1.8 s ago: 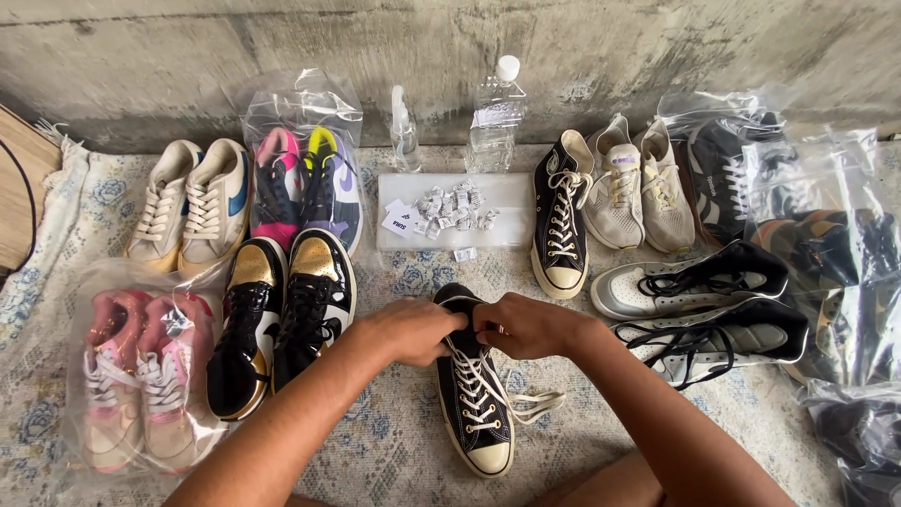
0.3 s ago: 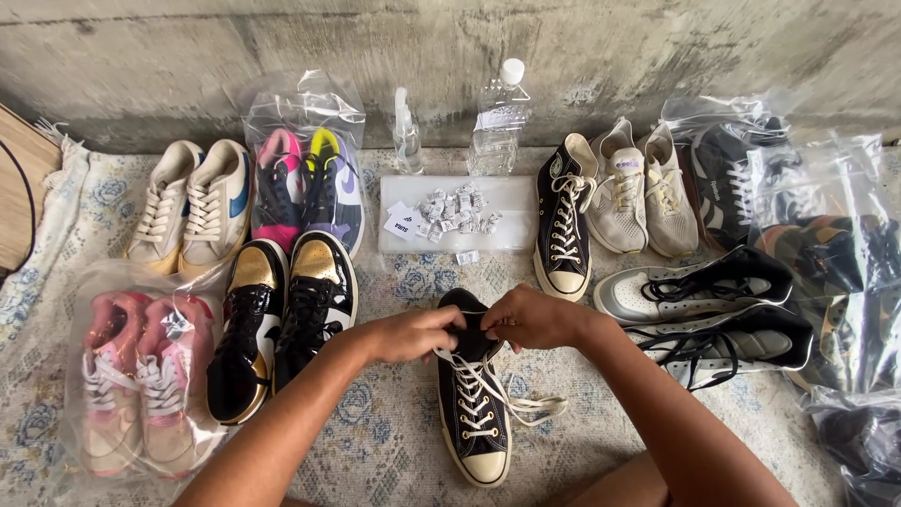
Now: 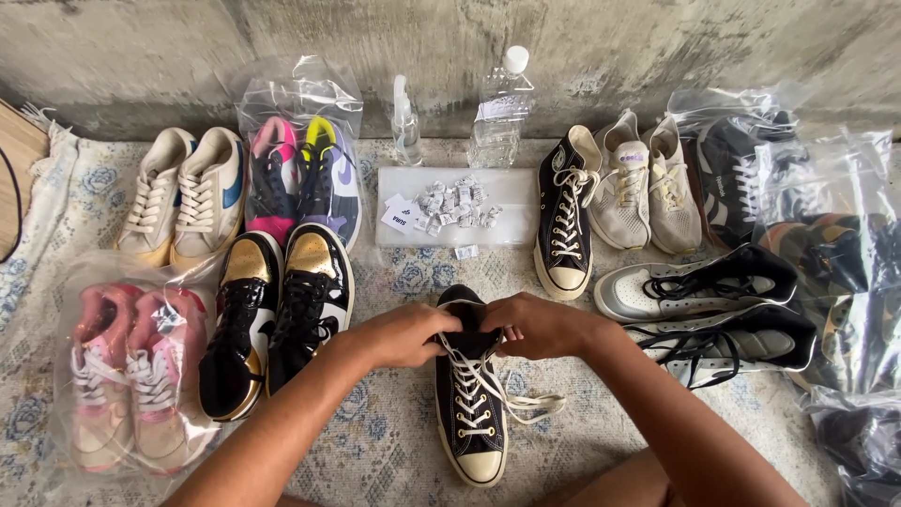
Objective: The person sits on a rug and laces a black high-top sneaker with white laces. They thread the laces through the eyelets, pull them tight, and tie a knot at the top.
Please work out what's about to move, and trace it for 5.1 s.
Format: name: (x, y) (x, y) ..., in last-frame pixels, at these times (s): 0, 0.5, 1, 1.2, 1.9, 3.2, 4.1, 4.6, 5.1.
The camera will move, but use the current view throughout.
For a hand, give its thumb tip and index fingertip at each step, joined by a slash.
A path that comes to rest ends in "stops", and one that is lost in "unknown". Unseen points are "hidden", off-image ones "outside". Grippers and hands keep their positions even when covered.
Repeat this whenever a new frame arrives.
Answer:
black high-top sneaker: (472, 392) (469, 373) (477, 375) (472, 402) (467, 401) (466, 389) (453, 403) (466, 408) (467, 397)
white shoelace: (483, 392) (483, 392) (483, 392) (483, 392) (483, 392) (430, 444) outside (411, 506) (426, 481)
left hand: (437, 351)/(464, 328) (439, 375)/(451, 387) (446, 425)/(452, 434) (435, 394)/(444, 405) (443, 376)/(443, 332) (487, 420)/(443, 373) (473, 414)/(480, 384) (434, 399)/(450, 368) (432, 400)/(451, 388)
right hand: (500, 351)/(482, 343) (502, 381)/(494, 380) (512, 452)/(502, 439) (509, 410)/(501, 407) (497, 366)/(510, 336) (462, 420)/(464, 444) (402, 460)/(416, 467) (469, 429)/(447, 386) (475, 405)/(474, 376)

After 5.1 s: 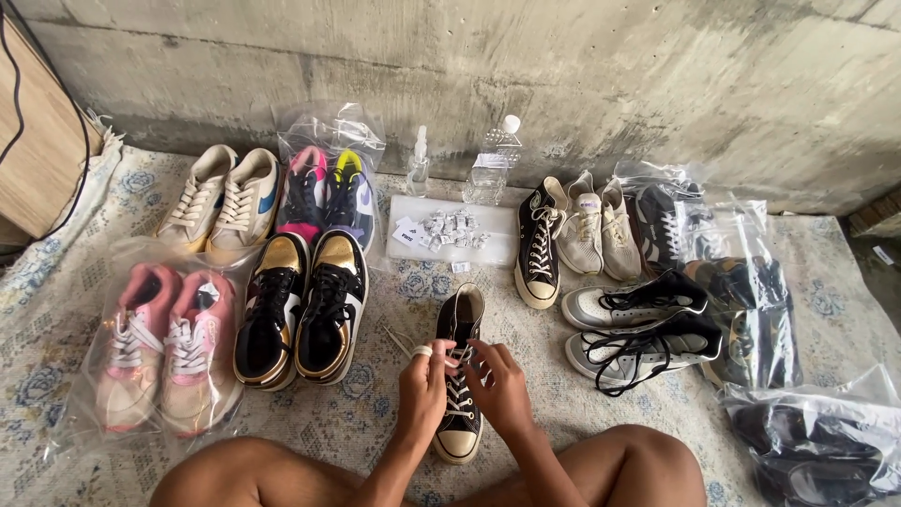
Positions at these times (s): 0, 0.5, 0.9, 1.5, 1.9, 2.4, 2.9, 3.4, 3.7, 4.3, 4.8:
white shoelace: (456, 369) (482, 364) (493, 381) (535, 337) (530, 317) (508, 299) (454, 351) (443, 381) (447, 372) (453, 364) (465, 370)
left hand: (442, 349)/(454, 347) (434, 370)/(425, 375) (418, 415)/(398, 400) (457, 410)/(458, 402) (435, 382)/(432, 395) (369, 333)/(364, 355) (371, 331)/(376, 337) (403, 352)/(396, 329) (385, 335)/(370, 300) (373, 328)/(363, 306) (443, 377)/(436, 354)
right hand: (470, 367)/(470, 342) (475, 391)/(476, 390) (492, 415)/(492, 411) (469, 405)/(468, 398) (480, 388)/(476, 369) (475, 377)/(473, 361) (470, 408)/(469, 394) (473, 416)/(472, 410) (473, 416)/(474, 411) (471, 419)/(470, 411) (511, 410)/(506, 401)

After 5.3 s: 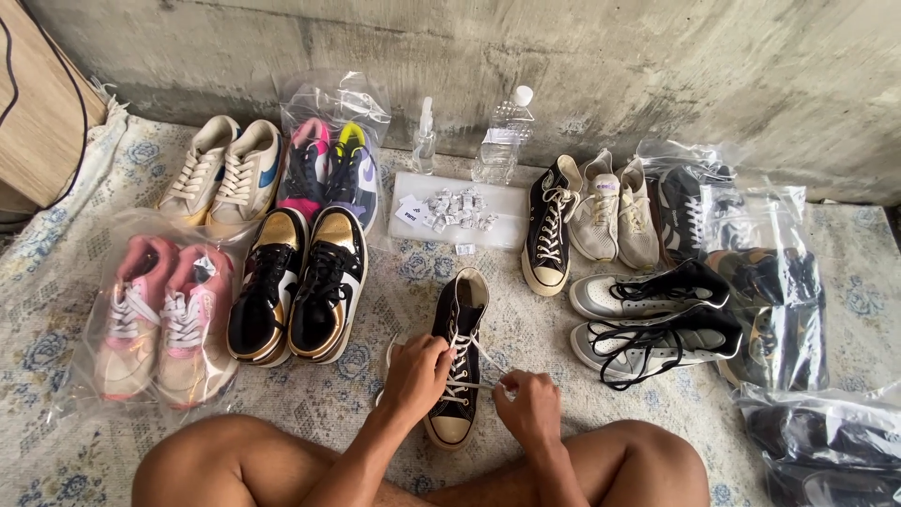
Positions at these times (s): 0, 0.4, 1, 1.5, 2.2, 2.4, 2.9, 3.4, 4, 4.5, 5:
white shoelace: (463, 368) (461, 354) (456, 366) (461, 349) (465, 377) (458, 375) (458, 375) (454, 394) (461, 393) (459, 366) (466, 357)
left hand: (453, 353)/(447, 359) (483, 408)/(480, 412) (438, 345)/(438, 323) (472, 374)/(485, 356) (460, 383)/(461, 386) (423, 362)/(421, 371) (428, 376)/(434, 358) (439, 413)/(440, 416) (466, 420)/(472, 394) (467, 398)/(460, 411) (471, 385)/(465, 401)
right hand: (498, 389)/(502, 384) (470, 370)/(464, 366) (479, 368)/(484, 358) (485, 378)/(482, 370) (498, 399)/(493, 396) (510, 394)/(509, 392) (537, 399)/(537, 395) (504, 405)/(499, 402) (491, 403)/(486, 399) (481, 394)/(479, 371) (489, 378)/(486, 371)

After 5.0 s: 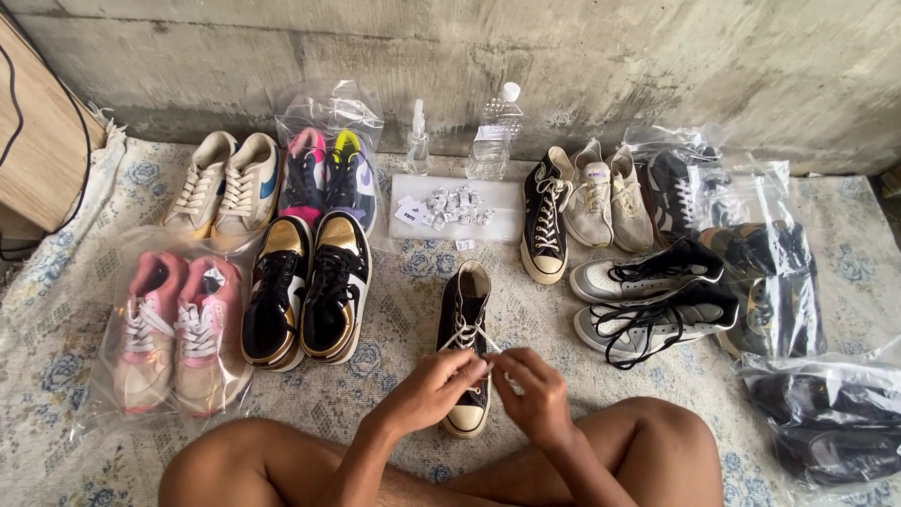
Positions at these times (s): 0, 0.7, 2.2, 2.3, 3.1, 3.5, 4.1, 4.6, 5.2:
white shoelace: (472, 345) (491, 332) (487, 327) (484, 328) (466, 316) (464, 319) (448, 338) (458, 334) (469, 331)
left hand: (478, 371)/(473, 387) (485, 310)/(481, 307) (480, 310)/(479, 305) (472, 309)/(469, 306) (366, 313)/(366, 301) (315, 312)/(319, 307) (373, 368)/(378, 370) (439, 324)/(436, 314) (469, 324)/(461, 321)
right hand: (495, 364)/(491, 357) (506, 313)/(501, 307) (495, 303)/(495, 289) (494, 303)/(496, 290) (556, 332)/(530, 308) (527, 334)/(504, 315) (513, 325)/(490, 306) (501, 325)/(484, 306) (475, 311)/(480, 294)

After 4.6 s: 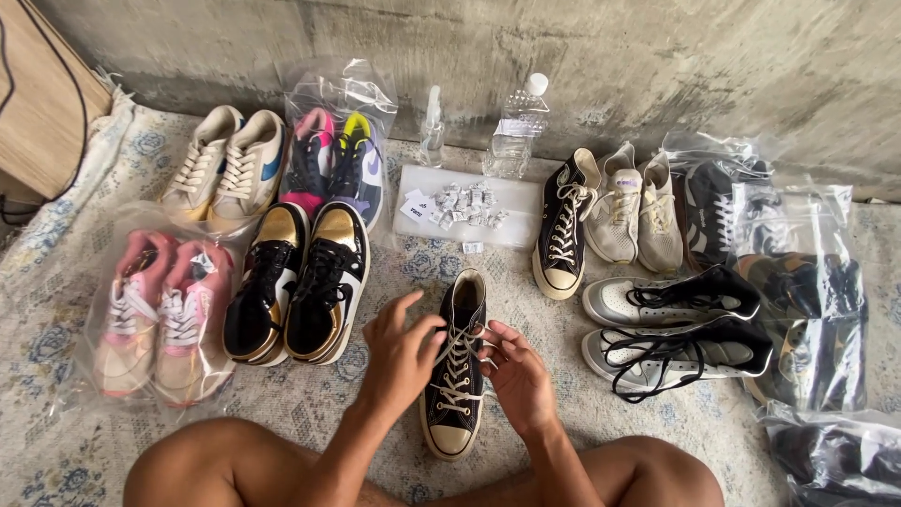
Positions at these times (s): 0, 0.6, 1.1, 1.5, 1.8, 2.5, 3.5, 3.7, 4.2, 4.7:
left hand: (440, 337)/(437, 326) (472, 341)/(464, 336) (442, 347)/(438, 346) (452, 364)/(450, 363) (451, 362)/(449, 362) (457, 351)/(447, 331) (455, 346)/(450, 344) (462, 348)/(452, 345) (463, 352)/(457, 356) (455, 364)/(452, 362)
right hand: (507, 349)/(491, 324) (480, 327)/(489, 308) (478, 329)/(483, 325) (473, 353)/(477, 348) (470, 351)/(473, 351) (472, 347)/(473, 350) (481, 343)/(473, 341) stops

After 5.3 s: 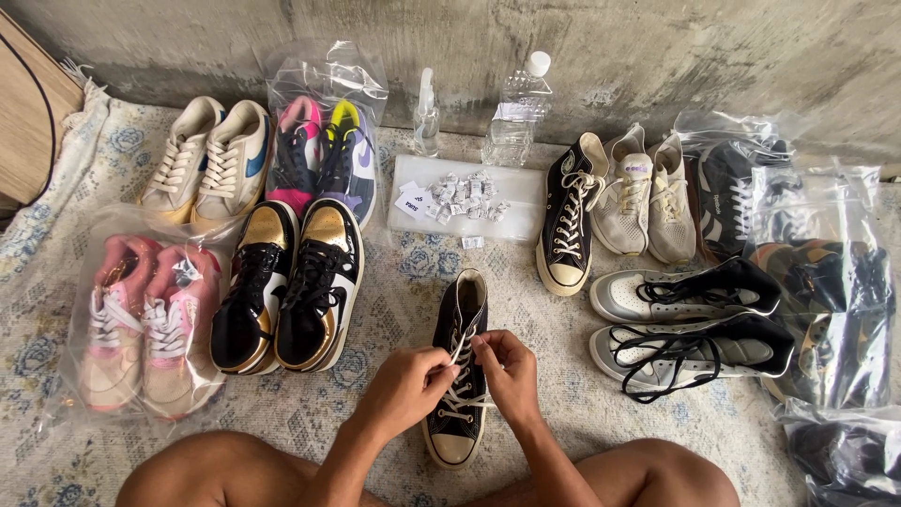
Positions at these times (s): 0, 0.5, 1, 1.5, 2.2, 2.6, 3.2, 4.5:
white shoelace: (462, 361) (463, 356) (463, 354) (464, 355) (469, 361) (474, 366) (484, 351) (464, 374)
left hand: (453, 371)/(444, 379) (455, 354)/(454, 351) (450, 352)/(451, 350) (461, 349)/(453, 342) (483, 397)/(482, 396) (461, 360)/(449, 349) (445, 346)/(450, 352) (327, 412)/(354, 426)
right hand: (476, 343)/(474, 346) (475, 341)/(470, 340) (483, 337)/(474, 345) (490, 333)/(481, 339) (476, 358)/(467, 377) (520, 354)/(511, 375) (656, 381)/(643, 408) (552, 417)/(551, 398)

